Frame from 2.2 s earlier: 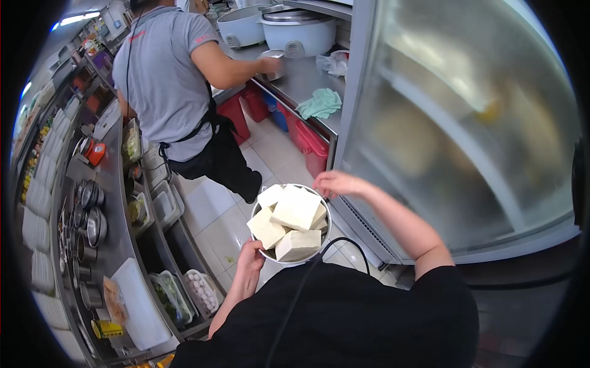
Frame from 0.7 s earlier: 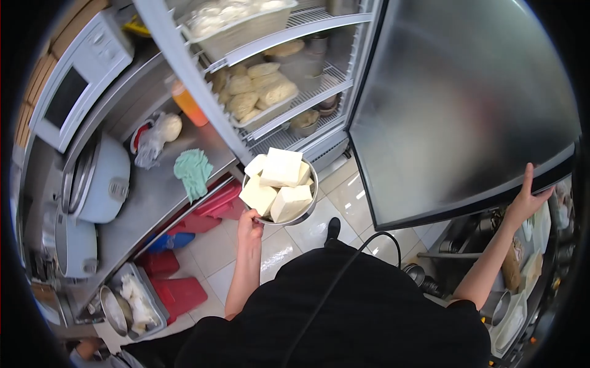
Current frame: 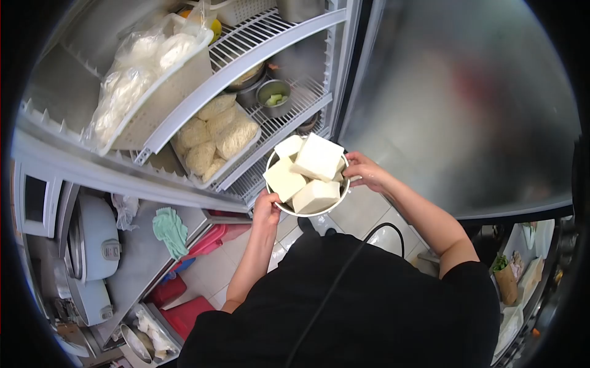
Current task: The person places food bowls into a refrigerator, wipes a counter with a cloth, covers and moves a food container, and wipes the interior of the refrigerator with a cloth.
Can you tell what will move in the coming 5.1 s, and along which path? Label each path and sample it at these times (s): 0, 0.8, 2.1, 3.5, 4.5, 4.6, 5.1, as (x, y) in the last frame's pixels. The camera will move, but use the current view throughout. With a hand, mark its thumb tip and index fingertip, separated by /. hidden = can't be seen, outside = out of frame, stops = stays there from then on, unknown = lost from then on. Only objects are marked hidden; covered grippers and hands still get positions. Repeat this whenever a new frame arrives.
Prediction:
metal bowl of tofu blocks: (307, 175) (318, 105) (296, 94) (291, 89) stops
small metal bowl of green vegetables: (274, 98) (274, 98) (234, 76) hidden (273, 8) (265, 9) (252, 26)
left hand: (279, 199)/(276, 185) (282, 92)/(284, 90) (233, 83)/(236, 82) (260, 54)/(262, 54) (263, 15)/(258, 9) (257, 19)/(253, 17) (252, 34)/(245, 27)
right hand: (342, 172)/(340, 162) (345, 107)/(348, 101) (316, 77)/(321, 74) (342, 92)/(336, 95) (453, 211)/(448, 215) (463, 223)/(458, 225) (505, 218)/(504, 216)

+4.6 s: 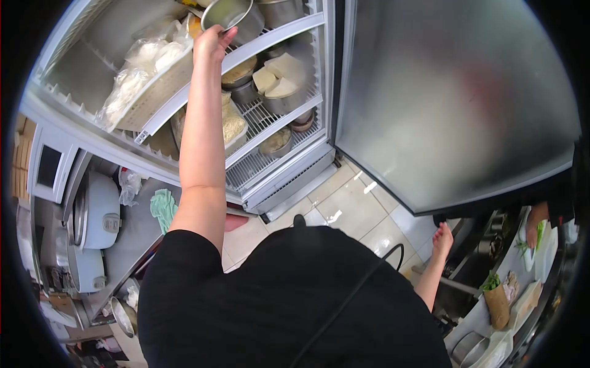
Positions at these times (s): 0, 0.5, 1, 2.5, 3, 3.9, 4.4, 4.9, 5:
glass refrigerator door: (452, 106) (452, 106) (463, 103) (171, 156) stops
small metal bowl of green vegetables: (230, 17) (221, 31) (236, 30) hidden hidden hidden hidden hidden hidden
green cloth: (164, 209) (164, 209) (164, 209) (164, 209) (164, 209) (165, 218) (128, 245) (141, 232) (145, 224)
left hand: (221, 26)/(221, 24) (218, 38)/(215, 33) (237, 46)/(235, 43) (208, 234)/(215, 233) (241, 310)/(237, 309) (169, 305)/(167, 303) (154, 307)/(156, 307) (93, 286)/(93, 297) (90, 285)/(88, 296)
right hand: (446, 223)/(442, 225) (495, 220)/(494, 218) (528, 221)/(524, 211) (372, 315)/(380, 311) (401, 261)/(404, 262) (150, 242)/(146, 229) (121, 263)/(117, 252) (129, 253)/(123, 246) (132, 250)/(126, 239)

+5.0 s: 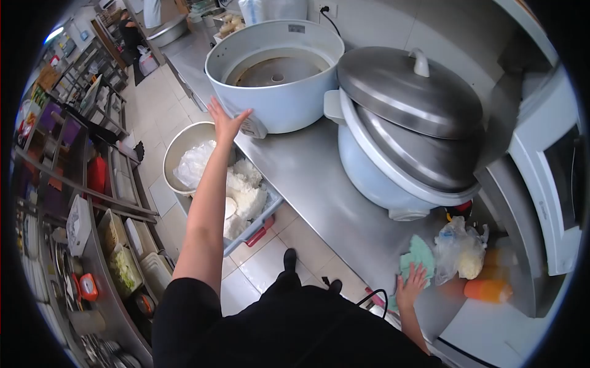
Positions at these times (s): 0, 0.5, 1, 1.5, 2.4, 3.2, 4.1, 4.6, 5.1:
green cloth: (415, 264) (318, 135) (281, 166) (444, 295) (446, 305) (446, 305) (446, 305) (425, 239) (441, 253)
crumpled clear plastic bag: (449, 248) (449, 248) (449, 248) (449, 248) (398, 238) (278, 201) (336, 130) (380, 152) (380, 152)
white dish with red, black and yellow cloth: (460, 208) (460, 208) (460, 208) (460, 208) (461, 206) (413, 247) (318, 144) (348, 161) (348, 161)
pale blue lidless rice cooker: (275, 78) (279, 64) (297, 52) stops
left hand: (249, 112)/(210, 100) (257, 92)/(228, 72) (286, 152)/(288, 156) (452, 260)/(474, 229) (396, 236)/(393, 225) (268, 199)/(264, 189) (327, 123)/(315, 115) (400, 236)/(403, 229) (387, 255)/(387, 251)
right hand: (393, 277)/(408, 262) (301, 132)/(321, 120) (268, 189)/(270, 166) (446, 295)/(458, 292) (486, 229)/(496, 226) (430, 263)/(439, 254) (422, 226)/(427, 220) (435, 244)/(445, 231) (466, 192)/(470, 188)

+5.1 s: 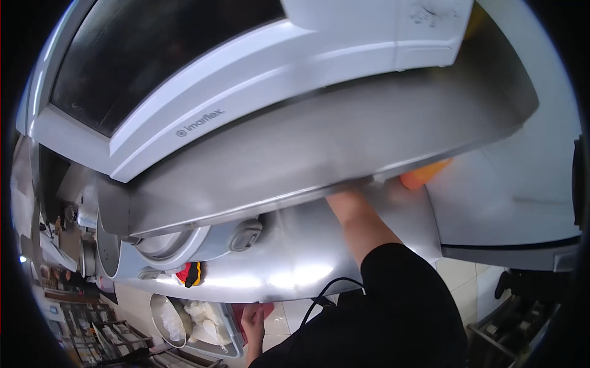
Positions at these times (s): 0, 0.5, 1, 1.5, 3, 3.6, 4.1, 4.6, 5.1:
green cloth: (340, 225) (370, 212) (370, 224) (370, 224) (376, 220) (414, 237) (359, 251) (294, 261) (391, 245)
plastic bag of noodles: (369, 161) (369, 161) (369, 161) (369, 161) (369, 161) (376, 167) (311, 233) (264, 303) (286, 312)
left hand: (261, 310)/(259, 306) (316, 227)/(315, 222) (265, 291)/(264, 286) (259, 321)/(260, 318) (276, 301)/(277, 298) (383, 146)/(375, 129) (302, 228)/(299, 229) (246, 308)/(246, 312) (266, 312)/(261, 312)
right hand: (290, 162)/(292, 149) (366, 237)/(365, 216) (312, 135)/(311, 122) (303, 132)/(310, 126) (371, 234)/(373, 217) (396, 252)/(407, 230) (348, 155)/(352, 142) (291, 279)/(278, 267) (381, 247)/(389, 229)

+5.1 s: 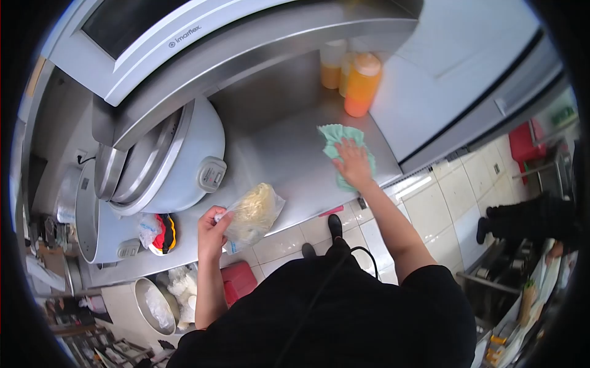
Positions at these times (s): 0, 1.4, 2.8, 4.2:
green cloth: (347, 154) (455, 188) hidden hidden
plastic bag of noodles: (252, 213) (459, 164) hidden hidden
left hand: (231, 214)/(226, 216) (474, 216)/(470, 215) (546, 132)/(543, 133) (576, 166)/(574, 166)
right hand: (338, 158)/(341, 140) (450, 315)/(449, 315) (544, 172)/(543, 174) unknown

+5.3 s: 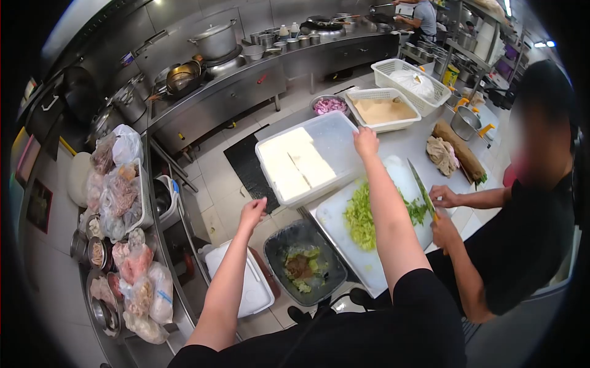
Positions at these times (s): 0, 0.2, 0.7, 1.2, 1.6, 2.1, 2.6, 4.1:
lidded plastic container of tofu: (311, 158) (313, 162) (288, 185) (241, 256) (256, 313) (331, 341) (440, 350) (541, 212)
left hand: (265, 200)/(266, 205) (276, 170)/(273, 175) (252, 202)/(253, 200) (206, 301)/(204, 292) (208, 360)/(211, 351) outside (448, 367)/(446, 364) (553, 185)/(551, 188)
right hand: (353, 133)/(359, 130) (356, 131)/(360, 134) (321, 136)/(327, 139) (273, 212)/(282, 216) (314, 327)/(315, 331) (405, 367)/outside outside (566, 222)/(565, 224)

